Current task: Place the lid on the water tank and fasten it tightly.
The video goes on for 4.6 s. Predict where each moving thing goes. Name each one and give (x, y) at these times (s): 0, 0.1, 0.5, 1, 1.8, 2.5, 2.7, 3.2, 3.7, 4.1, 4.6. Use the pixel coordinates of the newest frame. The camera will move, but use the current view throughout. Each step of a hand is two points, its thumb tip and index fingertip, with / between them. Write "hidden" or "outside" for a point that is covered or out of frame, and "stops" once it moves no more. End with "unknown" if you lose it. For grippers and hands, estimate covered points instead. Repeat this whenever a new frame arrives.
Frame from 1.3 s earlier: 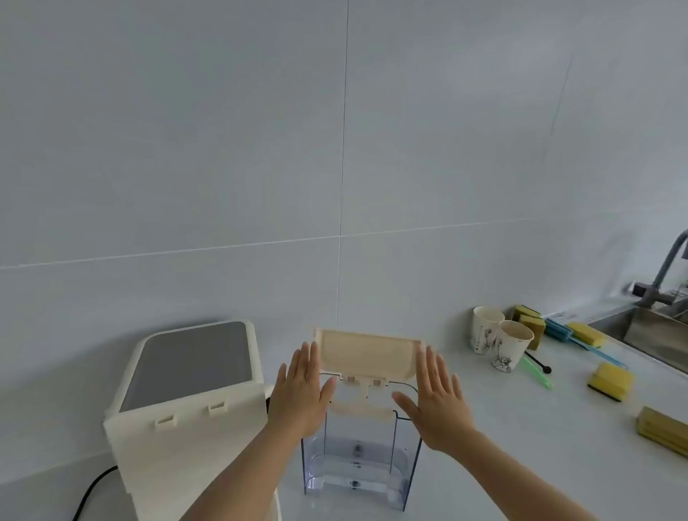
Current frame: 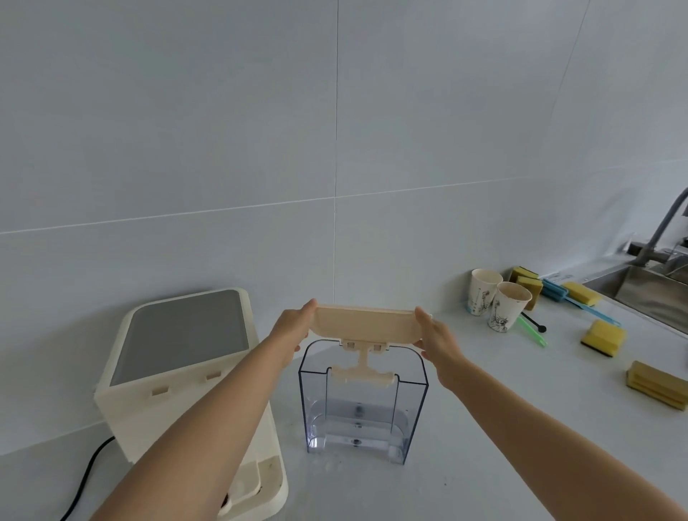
cream plastic tank lid: (365, 324) (366, 327) (363, 343) (364, 360) (363, 359) (361, 362) (359, 371) (348, 380) (354, 377) (354, 378) (359, 374)
clear plastic water tank: (360, 404) (360, 404) (360, 404) (360, 404) (361, 411) (361, 412) (360, 424) (347, 443) (346, 450) (346, 452) (357, 430)
left hand: (312, 300)/(312, 316) (311, 305)/(309, 318) (312, 329)/(318, 333) (309, 361)/(305, 343) (331, 357)/(305, 380) (333, 348)/(312, 369) (336, 349)/(336, 357) (339, 349)/(345, 353) (384, 398)/(334, 362) (379, 409)/(340, 365) (351, 406)/(326, 361)
right hand: (415, 310)/(407, 330) (416, 315)/(404, 332) (419, 342)/(415, 337) (420, 370)/(422, 350) (398, 332)/(410, 319) (385, 358)/(392, 368) (371, 376)/(386, 383) (344, 387)/(367, 391) (324, 337)/(323, 329) (329, 342)/(324, 335) (371, 342)/(381, 344)

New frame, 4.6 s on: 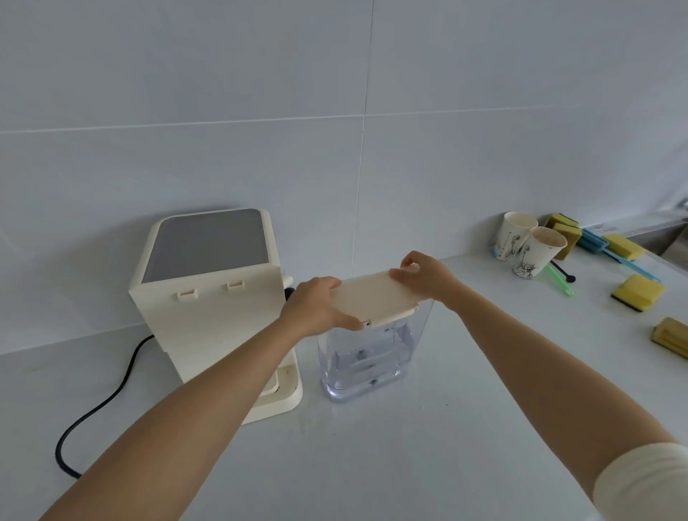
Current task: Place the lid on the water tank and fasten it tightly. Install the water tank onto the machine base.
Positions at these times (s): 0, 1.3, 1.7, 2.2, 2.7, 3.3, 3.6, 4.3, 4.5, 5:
cream plastic tank lid: (375, 297) (378, 293) (378, 293) (372, 277) (277, 246) (202, 255) (208, 258) (217, 286) (219, 291) (220, 294)
clear plastic water tank: (369, 348) (371, 345) (372, 344) (364, 338) (284, 322) (216, 328) (217, 331) (223, 352) (225, 355) (225, 358)
left hand: (364, 324)/(343, 283) (355, 348)/(333, 299) (354, 348)/(334, 304) (344, 345)/(326, 299) (257, 339)/(242, 295) (180, 348)/(172, 302) (181, 348)/(175, 310) (195, 363)/(171, 329) (197, 368)/(169, 339) (195, 375)/(168, 350)
right hand: (389, 269)/(399, 272) (393, 352)/(419, 303) (393, 356)/(417, 310) (388, 348)/(405, 300) (314, 326)/(334, 272) (243, 329)/(259, 274) (242, 332)/(261, 281) (248, 355)/(265, 302) stops

